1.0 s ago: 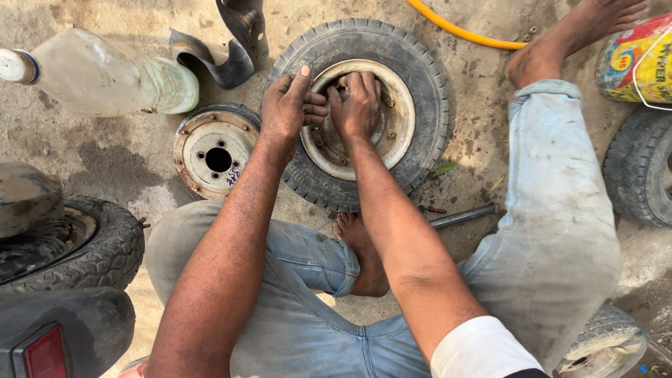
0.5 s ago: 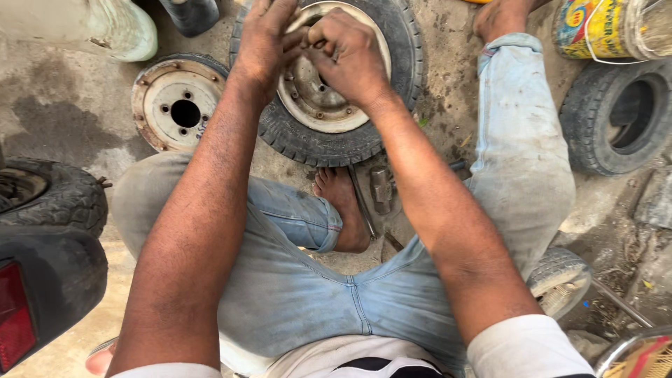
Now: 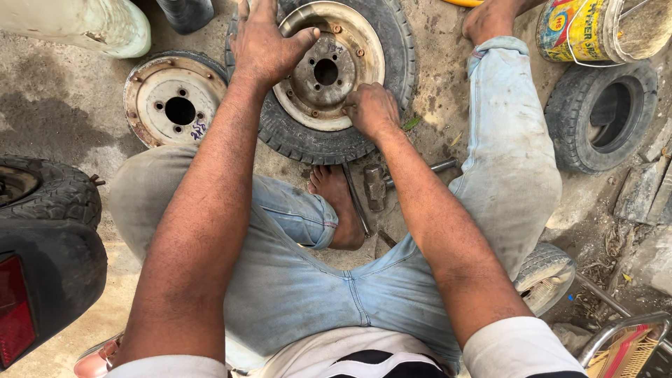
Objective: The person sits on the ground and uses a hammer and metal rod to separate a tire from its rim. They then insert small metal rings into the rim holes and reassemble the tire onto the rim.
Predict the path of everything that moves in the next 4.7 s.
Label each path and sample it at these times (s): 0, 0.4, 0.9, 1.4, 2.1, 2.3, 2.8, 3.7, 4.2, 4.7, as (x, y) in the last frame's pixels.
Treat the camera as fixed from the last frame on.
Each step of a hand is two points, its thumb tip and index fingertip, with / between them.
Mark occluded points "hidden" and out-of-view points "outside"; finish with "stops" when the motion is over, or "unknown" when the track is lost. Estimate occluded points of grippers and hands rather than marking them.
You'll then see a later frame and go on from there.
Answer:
short metal socket wrench: (386, 238) (386, 238) (386, 238) (386, 238) hidden hidden hidden (389, 175) (370, 121) (339, 73)
long thin metal rod: hidden hidden hidden hidden hidden hidden (418, 220) hidden hidden (546, 303)
left hand: (313, 37)/outside (311, 29)/(285, 7) (310, 32)/(287, 2) (312, 37)/(286, 6) (294, 50)/(278, 19) (304, 74)/(291, 59) (322, 212)/(317, 196) (367, 199)/(370, 186) (362, 114)/(359, 108) (337, 92)/(336, 85)
right hand: (347, 115)/(347, 109) (350, 106)/(351, 104) (352, 106)/(353, 101) (343, 107)/(353, 103) (435, 7)/outside (532, 91)/(546, 86) (444, 202)/(445, 208) (411, 210)/(411, 209) (448, 221)/(444, 221) (602, 282)/(571, 278)

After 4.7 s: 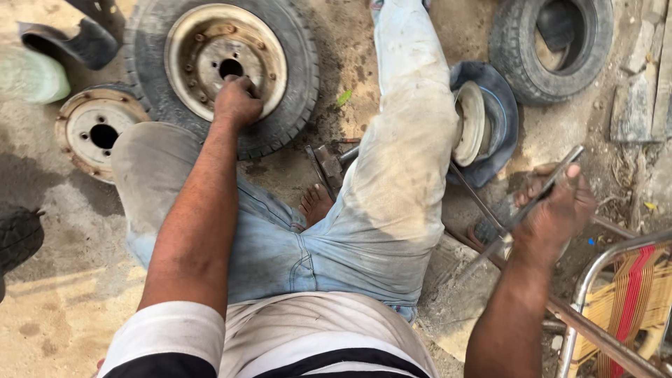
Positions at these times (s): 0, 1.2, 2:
short metal socket wrench: (235, 81) (246, 104) hidden
long thin metal rod: (522, 214) (165, 72) (174, 102)
left hand: (257, 103)/(256, 98) (275, 114)/(279, 104) (275, 130)/(281, 117)
right hand: (577, 166)/(546, 177) (212, 94)/(215, 77) (227, 116)/(230, 107)

